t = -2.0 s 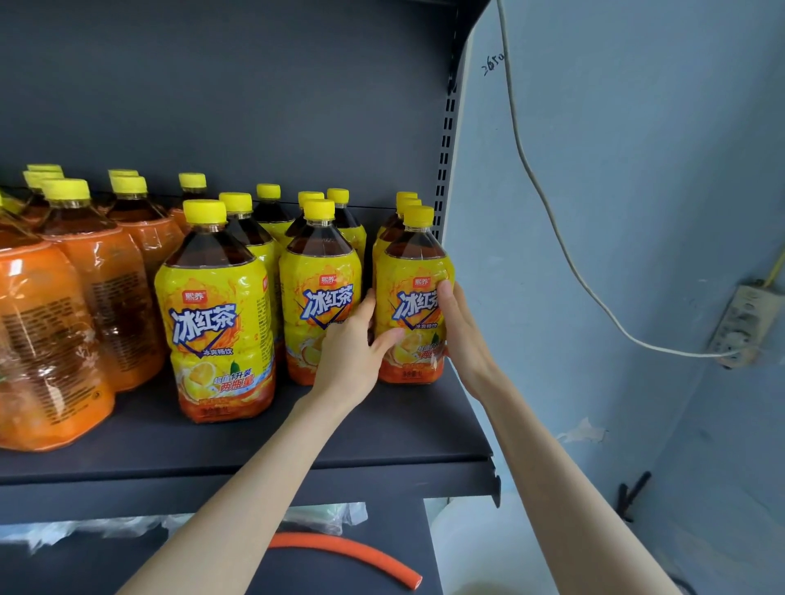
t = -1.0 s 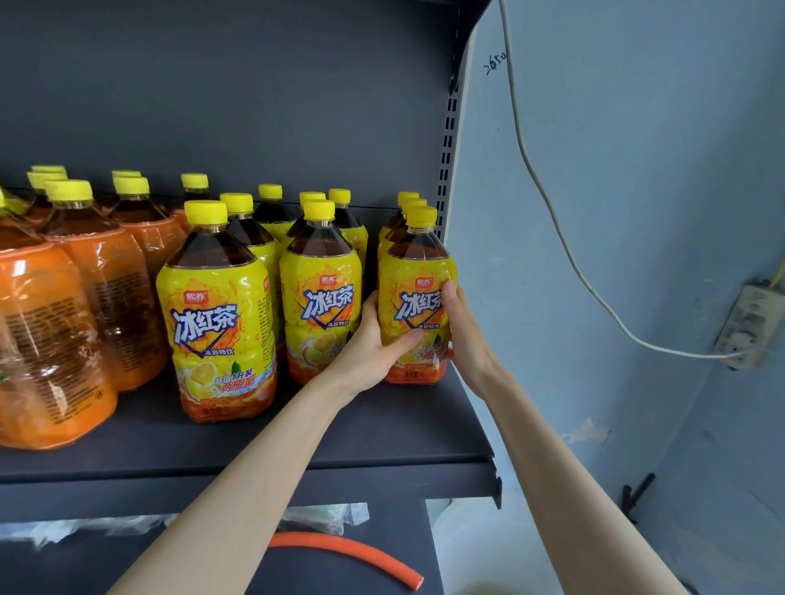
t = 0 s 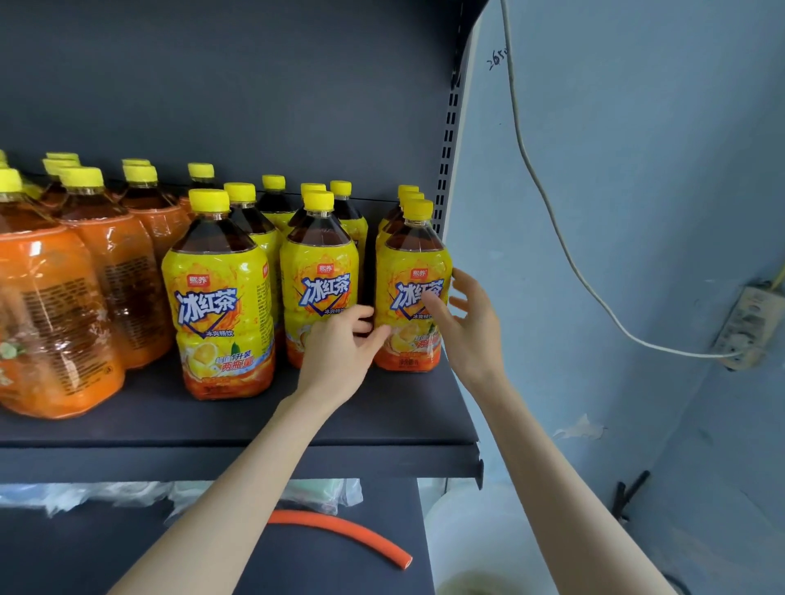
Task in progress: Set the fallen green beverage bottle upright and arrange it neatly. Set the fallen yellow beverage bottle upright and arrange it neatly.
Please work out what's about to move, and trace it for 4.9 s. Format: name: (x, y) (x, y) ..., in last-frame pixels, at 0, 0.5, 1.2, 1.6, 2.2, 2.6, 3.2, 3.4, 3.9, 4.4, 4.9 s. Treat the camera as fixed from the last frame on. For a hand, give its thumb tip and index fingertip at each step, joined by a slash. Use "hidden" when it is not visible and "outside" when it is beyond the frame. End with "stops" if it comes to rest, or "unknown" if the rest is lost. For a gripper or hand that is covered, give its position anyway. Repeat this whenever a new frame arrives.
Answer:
iced black tea bottle with yellow label: (220, 303) (220, 303) (212, 297) (210, 294) (230, 287) (237, 283) stops
left hand: (388, 323)/(372, 299) (242, 323)/(162, 291) (199, 291)/(207, 254) (190, 279)/(210, 254) (209, 272)/(230, 257) (194, 257)/(234, 250) (201, 254)/(223, 238) (204, 254)/(228, 238) (201, 254)/(231, 240) stops
right hand: (424, 291)/(440, 268) (319, 297)/(347, 265) (250, 293)/(278, 272) (214, 278)/(243, 258) (236, 273)/(269, 255) (236, 266)/(270, 252) (229, 309)/(275, 269) (234, 309)/(278, 270) (233, 311)/(276, 269) (230, 313)/(273, 271) (226, 309)/(272, 272)

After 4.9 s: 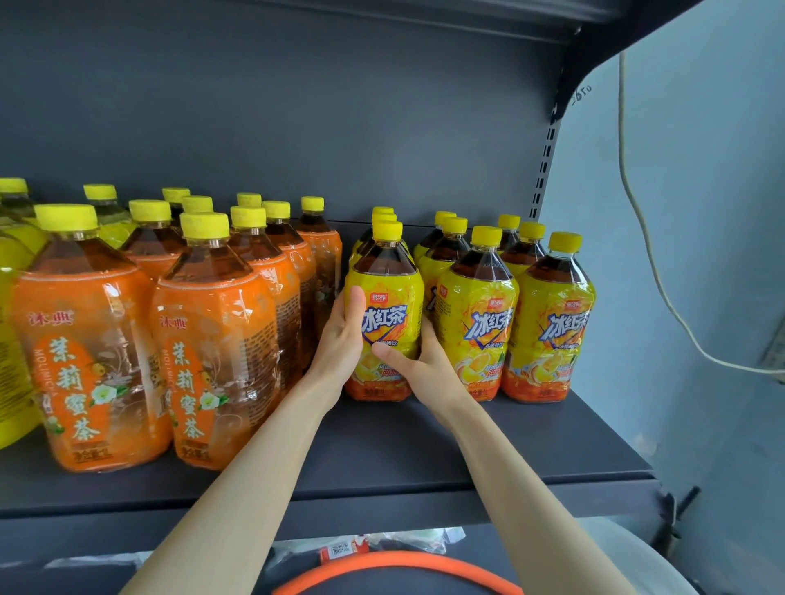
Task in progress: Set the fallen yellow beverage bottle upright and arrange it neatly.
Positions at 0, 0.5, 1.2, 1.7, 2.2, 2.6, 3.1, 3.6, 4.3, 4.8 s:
left hand: (358, 287)/(363, 277) (360, 289)/(355, 272) (357, 284)/(364, 283) (358, 288)/(355, 273) (370, 301)/(344, 276) (473, 365)/(435, 326) (463, 352)/(430, 337) (464, 350)/(434, 338) (472, 373)/(452, 310) (472, 386)/(478, 293)
right hand: (371, 345)/(399, 305) (378, 347)/(408, 306) (366, 348)/(393, 304) (370, 348)/(402, 304) (411, 344)/(434, 315) (485, 325)/(515, 253) (471, 329)/(495, 264) (476, 326)/(501, 267) (515, 357)/(564, 281) (530, 368)/(550, 289)

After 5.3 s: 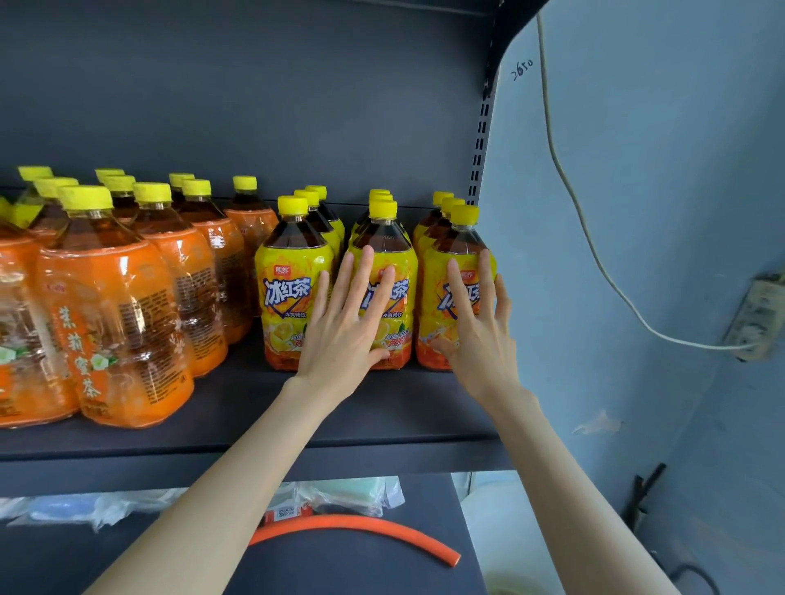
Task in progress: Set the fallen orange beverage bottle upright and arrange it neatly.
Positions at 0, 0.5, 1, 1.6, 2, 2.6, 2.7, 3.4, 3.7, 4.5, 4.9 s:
orange jasmine honey tea bottle: (23, 325) (23, 325) (23, 325) (2, 303) outside outside outside outside outside outside outside
orange jasmine honey tea bottle: (115, 318) (115, 318) (115, 318) (138, 312) (134, 312) (138, 312) (139, 312) (124, 314) (121, 314) (137, 313) (124, 313)
left hand: (386, 356)/(383, 267) (302, 321)/(296, 304) (69, 357)/(37, 322) (46, 333)/outside (16, 334)/outside (20, 321)/outside (21, 319)/outside (24, 322)/outside (34, 310)/outside (30, 272)/outside (70, 289)/outside
right hand: (445, 336)/(451, 260) (382, 318)/(384, 306) (153, 339)/(177, 318) (107, 336)/(177, 299) (74, 349)/(175, 302) (88, 345)/(170, 301) (89, 344)/(174, 301) (73, 345)/(157, 303) (71, 345)/(156, 302) (78, 342)/(181, 301) (71, 342)/(161, 303)

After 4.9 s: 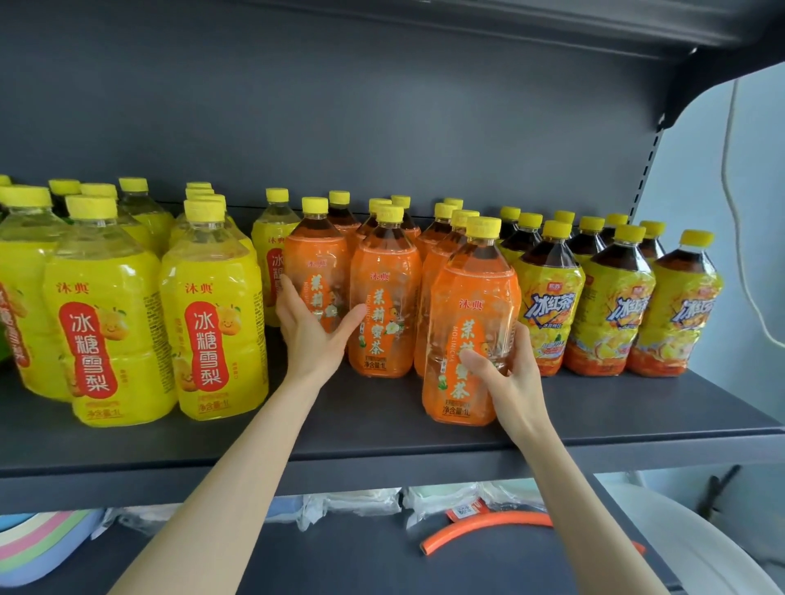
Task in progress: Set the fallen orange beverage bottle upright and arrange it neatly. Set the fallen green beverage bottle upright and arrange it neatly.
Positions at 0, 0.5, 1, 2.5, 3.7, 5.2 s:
orange jasmine honey tea bottle: (316, 280) (340, 229) stops
orange jasmine honey tea bottle: (471, 326) (471, 326) (471, 327) (476, 328) (424, 310) (412, 298)
orange jasmine honey tea bottle: (385, 294) (386, 295) (352, 300) (346, 298) (353, 290) (353, 290)
left hand: (365, 303)/(283, 271) (401, 304)/(349, 284) (367, 312)/(300, 290) (369, 309)/(320, 280) (443, 330)/(385, 275) (427, 316)/(390, 246)
right hand: (464, 352)/(485, 317) (462, 351)/(485, 319) (464, 352)/(486, 318) (462, 351)/(494, 318) (481, 314)/(523, 277) (472, 280)/(501, 228)

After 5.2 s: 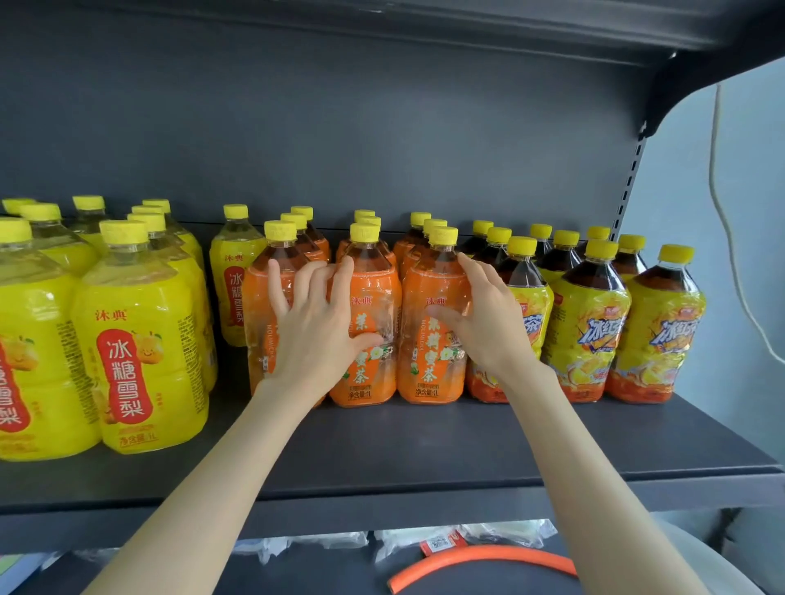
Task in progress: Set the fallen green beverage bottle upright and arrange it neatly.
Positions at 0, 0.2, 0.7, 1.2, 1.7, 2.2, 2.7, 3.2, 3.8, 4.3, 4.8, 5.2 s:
left hand: (380, 339)/(340, 265) (380, 338)/(341, 262) (403, 238)/(388, 208) (403, 206)/(396, 214) (436, 233)/(442, 217) (430, 231)/(443, 222) (437, 194)/(443, 188) (378, 362)/(372, 270) (341, 352)/(268, 295) (295, 327)/(256, 308) (229, 295)/(269, 302) (231, 292)/(263, 301)
right hand: (427, 301)/(460, 245) (426, 299)/(460, 243) (433, 251)/(453, 218) (411, 254)/(438, 212) (423, 272)/(438, 254) (424, 270)/(433, 250) (431, 275)/(444, 247) (421, 373)/(476, 297) (423, 373)/(471, 300) (349, 357)/(364, 320) (279, 361)/(326, 308) (276, 354)/(321, 306)

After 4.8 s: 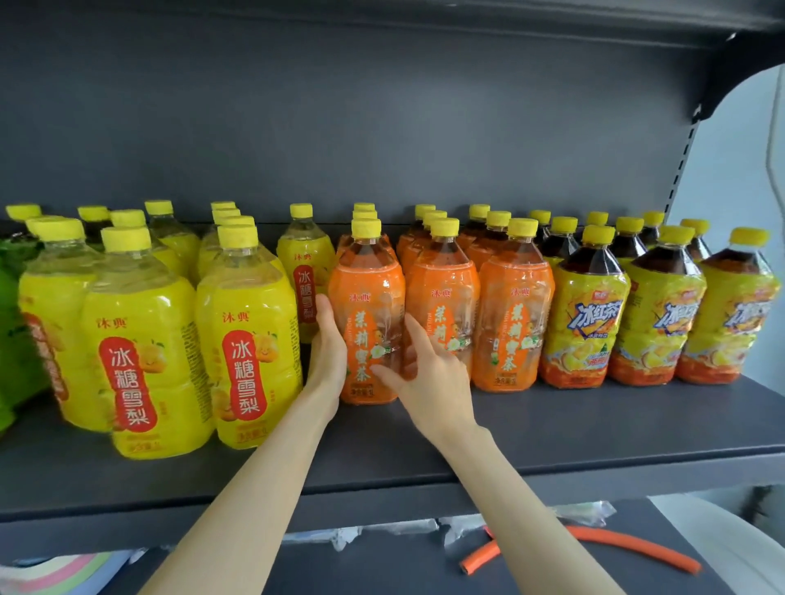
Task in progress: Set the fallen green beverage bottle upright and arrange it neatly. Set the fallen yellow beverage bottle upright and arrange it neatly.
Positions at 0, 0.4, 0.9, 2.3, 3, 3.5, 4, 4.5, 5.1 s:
left hand: (327, 294)/(346, 299) (319, 291)/(337, 298) (330, 294)/(339, 296) (370, 305)/(340, 289) (445, 367)/(424, 293) (445, 368)/(431, 297) (441, 362)/(425, 308) (213, 378)/(154, 356) (153, 351)/(90, 305)
right hand: (372, 356)/(409, 303) (367, 350)/(403, 301) (372, 353)/(407, 305) (417, 348)/(453, 284) (495, 353)/(516, 289) (508, 358)/(515, 290) (511, 352)/(515, 297) (314, 376)/(325, 346) (212, 355)/(256, 320)

